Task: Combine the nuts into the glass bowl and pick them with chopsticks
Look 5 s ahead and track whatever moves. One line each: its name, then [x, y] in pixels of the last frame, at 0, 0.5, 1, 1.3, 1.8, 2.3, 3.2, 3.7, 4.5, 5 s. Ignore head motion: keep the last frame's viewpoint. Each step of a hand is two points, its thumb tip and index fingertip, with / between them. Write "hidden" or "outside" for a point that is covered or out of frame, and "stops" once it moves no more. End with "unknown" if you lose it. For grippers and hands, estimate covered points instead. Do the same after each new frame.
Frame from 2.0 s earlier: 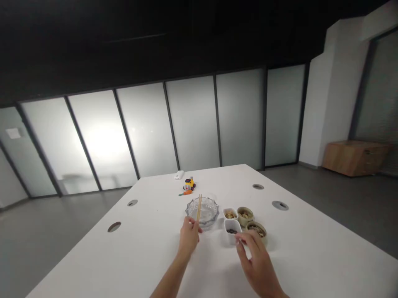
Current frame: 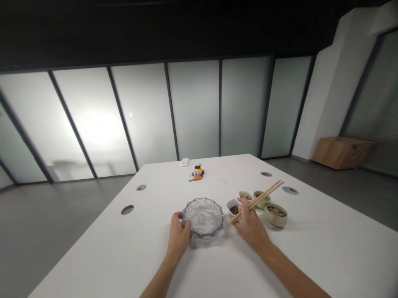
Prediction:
pair of wooden chopsticks: [257, 201] [230, 198] [223, 199] [225, 200] [223, 201] [238, 202] [242, 212] [258, 193] [241, 214] [242, 213]
small white plastic cup: [234, 209] [217, 210] [215, 210] [216, 211] [218, 211] [219, 212] [173, 208] [168, 214] stops
small white plastic cup: [245, 198] [245, 198] [245, 198] [245, 198] [245, 198] [245, 198] [245, 198] [244, 200] [210, 212] [190, 218]
left hand: [187, 220]/[184, 216] [189, 219]/[184, 217] [189, 222]/[185, 218] [189, 221]/[185, 218] [189, 221]/[186, 218] [189, 221]/[186, 217] [179, 213]/[165, 202] [171, 219]/[162, 209] [202, 230]/[193, 209] [193, 226]/[188, 209]
right hand: [232, 212]/[235, 211] [226, 217]/[214, 211] [221, 215]/[207, 213] [223, 215]/[210, 215] [221, 215]/[211, 219] [225, 221]/[221, 210] [222, 221]/[230, 227] [248, 203]/[242, 198] [223, 219]/[225, 229] [224, 221]/[225, 232]

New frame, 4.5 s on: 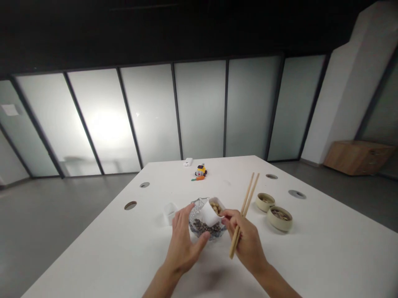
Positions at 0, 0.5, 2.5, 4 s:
pair of wooden chopsticks: [244, 215] [245, 214] [334, 217] [213, 196]
small white plastic cup: [212, 211] [192, 216] [177, 219] [178, 215]
wide beige ceramic cup: [280, 219] [280, 219] [280, 219] [220, 205]
left hand: [203, 229]/[194, 207] [194, 225]/[190, 207] [177, 229]/[174, 214] [179, 222]/[173, 207]
right hand: [225, 219]/[227, 229] [226, 222]/[227, 232] [279, 213]/[292, 203] [223, 204]/[212, 210]

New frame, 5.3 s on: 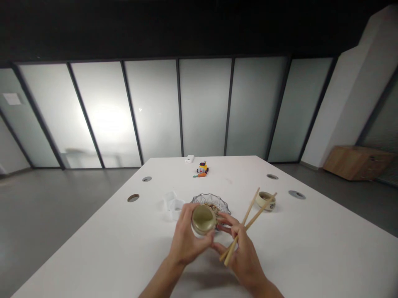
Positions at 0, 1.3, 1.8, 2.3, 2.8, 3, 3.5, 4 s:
pair of wooden chopsticks: [245, 226] [297, 201] [258, 211] [251, 220] [253, 207] [252, 206] [246, 209] [247, 213]
wide beige ceramic cup: [203, 219] [154, 208] stops
small beige ceramic cup: [266, 201] [267, 200] [230, 213] [219, 229] [196, 204] [199, 197] [168, 215] [171, 226]
left hand: [205, 228]/[202, 207] [148, 200]/[139, 201] [205, 225]/[203, 210] [214, 225]/[220, 217] [200, 209]/[196, 192] [201, 205]/[199, 189] [176, 216]/[161, 208] [177, 227]/[169, 217]
right hand: [216, 239]/[230, 238] [259, 198]/[272, 196] [225, 221]/[245, 217] [225, 246]/[241, 232] [232, 213]/[234, 210] [232, 212]/[233, 211] [238, 213]/[232, 218] [247, 211]/[234, 204]

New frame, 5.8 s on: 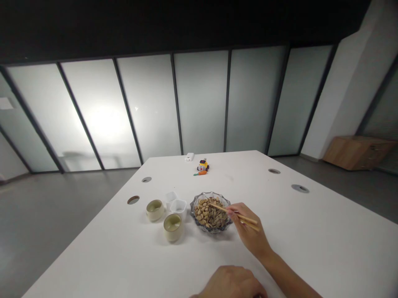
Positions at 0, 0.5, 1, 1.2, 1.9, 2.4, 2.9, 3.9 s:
pair of wooden chopsticks: hidden [235, 222] [239, 224] [241, 229] [210, 207] [202, 206] stops
glass bowl: [211, 213] [211, 213] [211, 213] [211, 213] [211, 213] [207, 205] [196, 205] [196, 205]
left hand: outside [216, 236]/[219, 237] [213, 236]/[216, 233] [219, 241]/[222, 238] [221, 246]/[224, 243] [220, 245]/[223, 244] [226, 254]/[227, 253] [224, 259]/[224, 233]
right hand: [229, 211]/[226, 213] [230, 209]/[223, 211] [235, 208]/[226, 211] [240, 207]/[234, 213] [220, 224]/[215, 206] [225, 222]/[225, 199] [224, 233]/[213, 210] [221, 241]/[212, 227]

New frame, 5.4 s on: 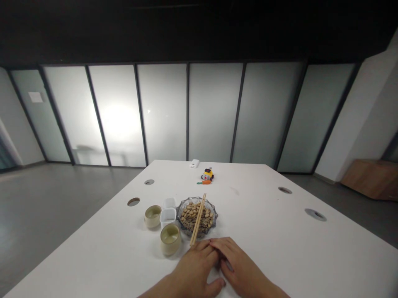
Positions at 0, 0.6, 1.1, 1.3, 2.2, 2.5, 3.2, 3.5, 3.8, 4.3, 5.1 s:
left hand: [221, 288]/[224, 259] [222, 288]/[224, 257] [221, 287]/[224, 257] [221, 288]/[224, 258] [214, 278]/[220, 255] [215, 278]/[219, 258] [212, 271]/[217, 257] [209, 268]/[216, 258] [209, 266]/[216, 259] [208, 266]/[215, 259] [208, 265]/[216, 254]
right hand: [223, 264]/[206, 248] [224, 265]/[207, 247] [223, 264]/[207, 246] [223, 265]/[207, 247] [220, 271]/[205, 249] [218, 271]/[206, 251] [217, 262]/[206, 246] stops

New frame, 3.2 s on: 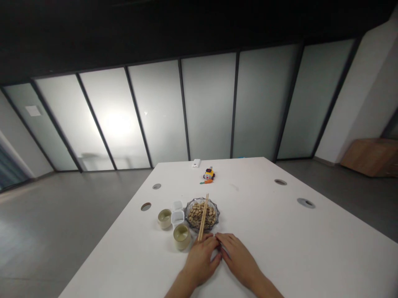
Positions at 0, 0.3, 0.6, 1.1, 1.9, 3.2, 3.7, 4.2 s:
left hand: [219, 257]/[223, 245] [217, 255]/[222, 246] [216, 254]/[222, 247] [216, 253]/[222, 247] [215, 253]/[222, 243] [216, 253]/[221, 247] [198, 267]/[202, 265] [181, 248]/[168, 234]
right hand: [223, 249]/[213, 237] [223, 249]/[212, 238] [221, 247]/[212, 238] [224, 250]/[214, 240] [223, 248]/[215, 243] [225, 248]/[217, 245] [226, 245]/[219, 242] [219, 238]/[204, 219]

